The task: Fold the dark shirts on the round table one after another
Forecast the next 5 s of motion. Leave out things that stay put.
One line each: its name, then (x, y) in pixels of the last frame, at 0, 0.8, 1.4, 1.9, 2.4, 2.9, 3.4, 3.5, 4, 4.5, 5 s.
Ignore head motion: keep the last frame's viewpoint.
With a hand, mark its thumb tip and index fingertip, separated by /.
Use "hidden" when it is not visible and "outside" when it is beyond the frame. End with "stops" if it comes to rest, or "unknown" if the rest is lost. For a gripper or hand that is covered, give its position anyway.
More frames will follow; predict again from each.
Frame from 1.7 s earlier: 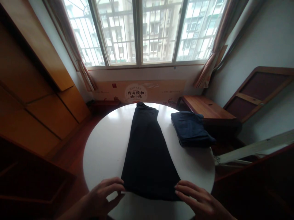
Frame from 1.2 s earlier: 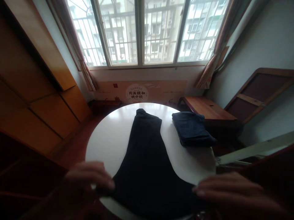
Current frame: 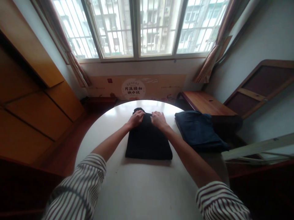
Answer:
black garment: (148, 137) (150, 136) (148, 140) (149, 169) (148, 152) (148, 154) (148, 154) (148, 154) (138, 189) (151, 172) (149, 164)
left hand: (142, 116)/(144, 114) (147, 147)/(149, 139) (123, 161)/(131, 160) (116, 181)/(123, 176) (131, 135)/(130, 135) (145, 151)/(148, 142) (128, 171)/(135, 158) (127, 169)/(136, 162) (130, 130)/(136, 129) (135, 146)/(136, 146) (142, 137)/(142, 135)
right hand: (151, 118)/(152, 115) (160, 182)/(154, 164) (174, 164)/(164, 161) (189, 187)/(180, 181) (165, 135)/(162, 133) (147, 150)/(146, 140) (158, 164)/(158, 145) (149, 175)/(148, 150) (138, 171)/(137, 167) (151, 154)/(148, 152) (158, 172)/(158, 152)

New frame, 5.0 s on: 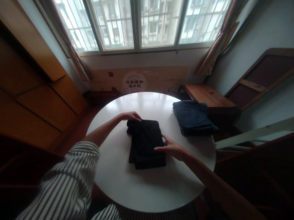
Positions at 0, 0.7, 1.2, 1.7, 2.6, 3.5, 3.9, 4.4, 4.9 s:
black garment: (147, 144) (145, 143) (147, 144) (147, 144) (147, 144) (147, 144) (147, 143) (181, 116) (193, 113)
left hand: (141, 123)/(141, 122) (136, 123)/(136, 123) (144, 130)/(149, 125) (154, 127)/(158, 121) (152, 123)/(155, 121) (136, 156)/(140, 154) (133, 145)/(130, 139) unknown
right hand: (154, 149)/(156, 135) (151, 160)/(149, 159) (139, 183)/(134, 163) (145, 157)/(142, 145) (132, 186)/(128, 158) (148, 125)/(150, 125) (150, 124)/(149, 118) (185, 90)/(184, 89) (192, 100)/(195, 100)

